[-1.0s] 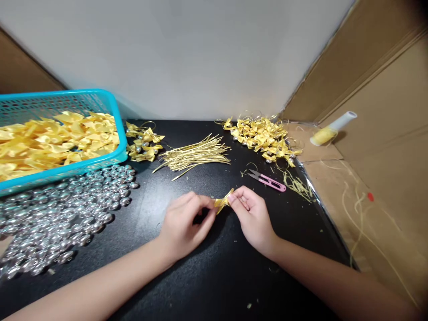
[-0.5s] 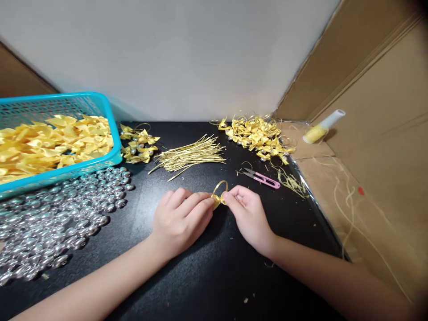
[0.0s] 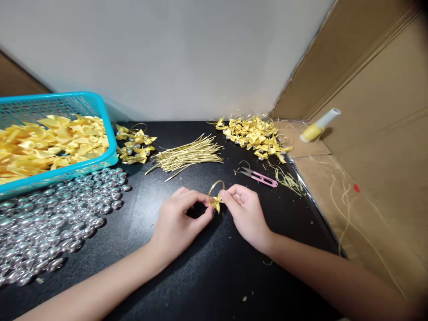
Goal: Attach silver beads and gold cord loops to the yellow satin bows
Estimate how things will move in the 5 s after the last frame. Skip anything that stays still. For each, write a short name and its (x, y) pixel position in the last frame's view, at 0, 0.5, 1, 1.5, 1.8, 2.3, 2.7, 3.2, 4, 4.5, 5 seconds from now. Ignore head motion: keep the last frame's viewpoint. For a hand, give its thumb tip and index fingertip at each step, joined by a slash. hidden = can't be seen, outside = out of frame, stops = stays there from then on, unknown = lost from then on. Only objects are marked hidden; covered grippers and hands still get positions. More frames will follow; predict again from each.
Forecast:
yellow satin bow: (216, 203) (212, 198) (205, 193) (213, 196) stops
thin gold cord: (217, 183) (210, 180) (230, 190) (230, 208) (224, 201) hidden hidden hidden (231, 201) stops
left hand: (211, 206)/(212, 206) (215, 198)/(212, 201) (208, 192)/(211, 198) (213, 195)/(212, 202) (215, 198)/(216, 199) (217, 203)/(217, 199) (217, 203)/(218, 200) (218, 202)/(219, 199) (220, 203)/(218, 201) (217, 202)/(220, 198) (217, 200)/(218, 197)
right hand: (220, 191)/(225, 203) (218, 192)/(221, 195) (272, 164)/(277, 172) (270, 168)/(278, 186) (223, 203)/(238, 213) (220, 203)/(221, 215) (218, 202)/(222, 215) (220, 200)/(231, 217) (219, 196)/(240, 205) (224, 195)/(242, 202) (220, 197)/(240, 197)

